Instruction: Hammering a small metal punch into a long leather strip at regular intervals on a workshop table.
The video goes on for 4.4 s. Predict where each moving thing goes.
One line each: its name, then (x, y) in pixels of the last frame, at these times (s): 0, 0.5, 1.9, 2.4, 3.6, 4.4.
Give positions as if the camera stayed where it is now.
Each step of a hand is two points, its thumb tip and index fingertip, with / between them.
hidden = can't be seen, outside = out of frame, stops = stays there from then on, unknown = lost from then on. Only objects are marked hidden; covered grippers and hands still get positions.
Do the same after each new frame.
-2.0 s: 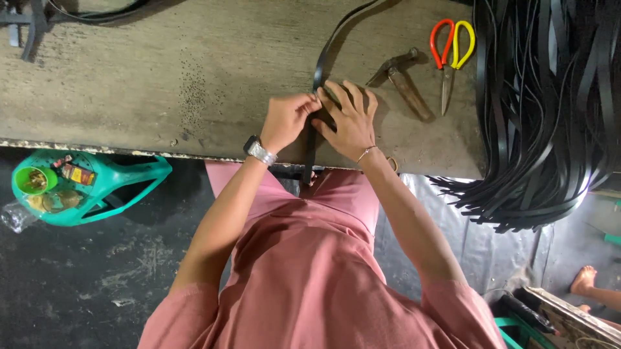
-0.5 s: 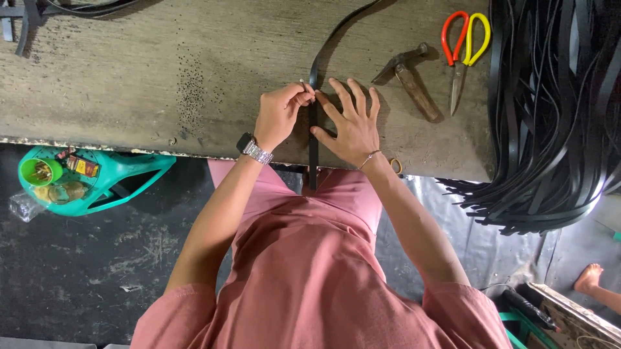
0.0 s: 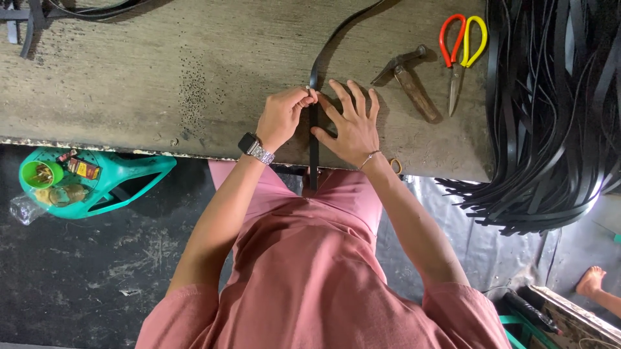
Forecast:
wooden-handled hammer: (411, 84) (411, 84) (421, 99) (410, 79) (405, 88) (405, 88)
small metal punch: (310, 92) (312, 91) (318, 99) (318, 102) (290, 87) (300, 92)
left hand: (312, 94)/(318, 96) (311, 93)/(318, 99) (310, 101)/(319, 103) (317, 104)/(320, 105) (293, 86)/(297, 88) (305, 95)/(307, 94)
right hand: (314, 129)/(319, 99) (314, 129)/(320, 100) (377, 126)/(390, 128) (400, 90)/(421, 85) (302, 133)/(311, 105) (307, 148)/(316, 111)

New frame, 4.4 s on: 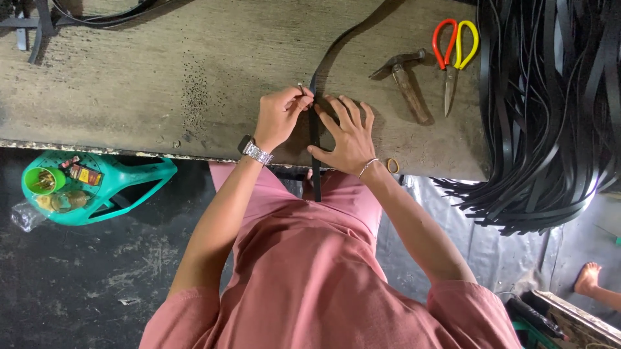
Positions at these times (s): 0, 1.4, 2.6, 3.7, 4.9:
wooden-handled hammer: (406, 86) (406, 86) (406, 86) (353, 115) (405, 93)
small metal punch: (305, 92) (308, 91) (316, 103) (318, 107) (275, 74)
left hand: (309, 95)/(311, 95) (313, 97)/(315, 98) (315, 105)/(315, 106) (318, 100)/(319, 101) (278, 71)/(288, 76)
right hand: (311, 148)/(319, 111) (311, 137)/(318, 109) (396, 103)/(416, 90) (352, 133)/(371, 142) (307, 121)/(311, 91)

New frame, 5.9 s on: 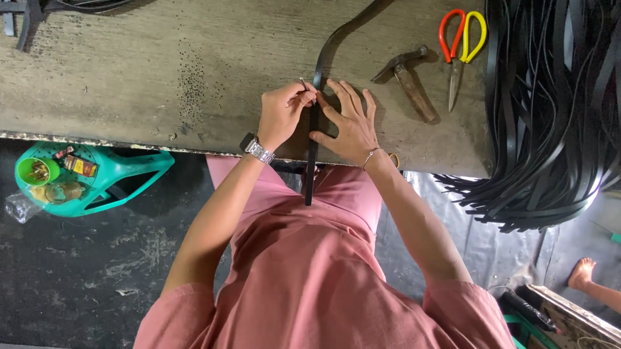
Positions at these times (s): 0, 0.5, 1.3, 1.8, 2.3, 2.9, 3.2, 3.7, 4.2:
wooden-handled hammer: (410, 84) (410, 84) (412, 86) (350, 115) (382, 109) (409, 89) stops
small metal punch: (308, 87) (310, 88) (320, 100) (322, 102) (328, 94) (322, 102) (305, 80) (300, 86) (304, 87)
left hand: (312, 91)/(315, 93) (316, 91)/(317, 96) (319, 102)/(321, 103) (321, 101)/(318, 104) (322, 101)/(323, 98) (323, 106)/(322, 103) (306, 81)/(309, 89) (305, 83)/(307, 86) (310, 87)/(312, 88)
right hand: (310, 135)/(319, 98) (310, 134)/(319, 100) (405, 97)/(422, 89) (341, 130)/(362, 131) (359, 133)/(377, 150) (344, 109)/(343, 85) (311, 114)/(318, 94) (311, 123)/(319, 86) (309, 126)/(316, 89)

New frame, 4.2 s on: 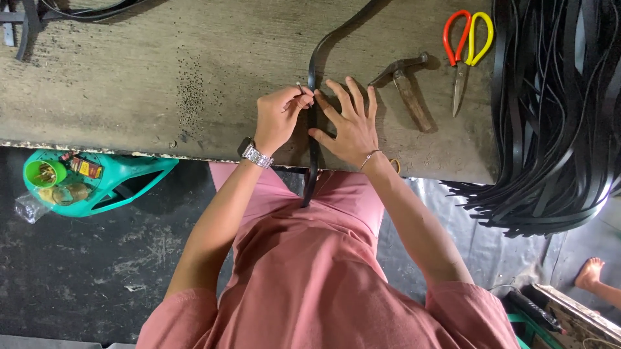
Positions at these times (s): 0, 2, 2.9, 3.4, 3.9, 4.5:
wooden-handled hammer: (408, 92) (357, 118) (418, 84) stops
small metal punch: (303, 92) (315, 105) (302, 90) (291, 84) (297, 87) (303, 89)
left hand: (309, 92)/(311, 93) (321, 104)/(317, 105) (308, 97)/(309, 104) (295, 81)/(299, 84) (304, 87)/(306, 92) (307, 92)/(311, 95)
right hand: (308, 130)/(315, 93) (353, 139)/(371, 143) (307, 124)/(310, 98) (305, 129)/(312, 90) (303, 132)/(313, 103) (305, 133)/(312, 95)

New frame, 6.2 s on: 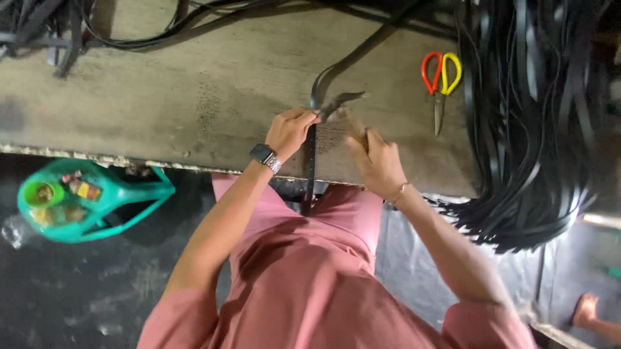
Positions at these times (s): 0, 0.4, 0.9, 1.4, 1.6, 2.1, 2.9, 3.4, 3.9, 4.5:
wooden-handled hammer: (352, 124) (408, 97) (405, 97) (405, 97) (405, 97) (405, 97) (405, 98) (348, 107) (369, 105) (392, 96)
small metal punch: (316, 115) (321, 111) (300, 90) (304, 93) (305, 93) (309, 93) (318, 102) (320, 107) (322, 100) (321, 102)
left hand: (320, 111)/(323, 109) (322, 114)/(321, 111) (308, 96)/(310, 102) (307, 92)/(309, 95) (309, 94)/(310, 97) (314, 96)/(315, 99) (319, 103)/(317, 108) (320, 105)/(315, 110) (321, 103)/(320, 104) (321, 109)/(320, 109)
right hand: (355, 131)/(371, 142) (398, 107)/(412, 96) (311, 126)/(314, 108) (312, 130)/(317, 108) (309, 133)/(318, 112) (310, 135)/(317, 103) (396, 105)/(414, 103) (339, 120)/(358, 121) (358, 119)/(374, 127) (336, 116)/(335, 93)

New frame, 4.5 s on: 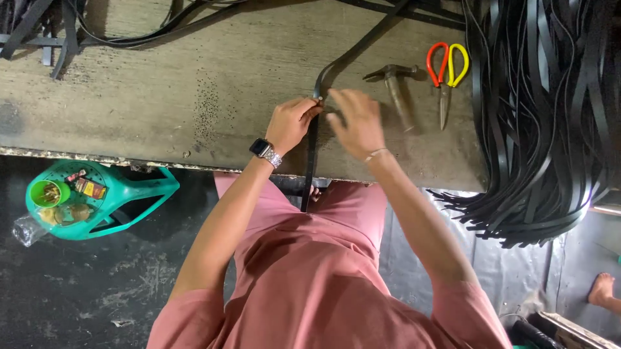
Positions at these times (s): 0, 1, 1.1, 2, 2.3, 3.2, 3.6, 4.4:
wooden-handled hammer: (397, 95) (397, 95) (397, 95) (397, 95) (397, 95) (376, 89) (340, 106) (399, 88)
small metal punch: (319, 100) (299, 92) (301, 93) (305, 95) (311, 101) (315, 109) stops
left hand: (320, 108)/(318, 108) (307, 96)/(307, 98) (309, 97)/(307, 99) (312, 100)/(312, 103) (314, 105)/(311, 108) (314, 110)/(314, 109) (313, 110)/(316, 107) (319, 112)/(316, 108)
right hand: (335, 114)/(334, 90) (306, 137)/(316, 98) (307, 136)/(316, 99) (308, 135)/(314, 102) (310, 136)/(316, 102) (375, 106)/(386, 108) (341, 122)/(360, 125) (390, 98)/(404, 84)

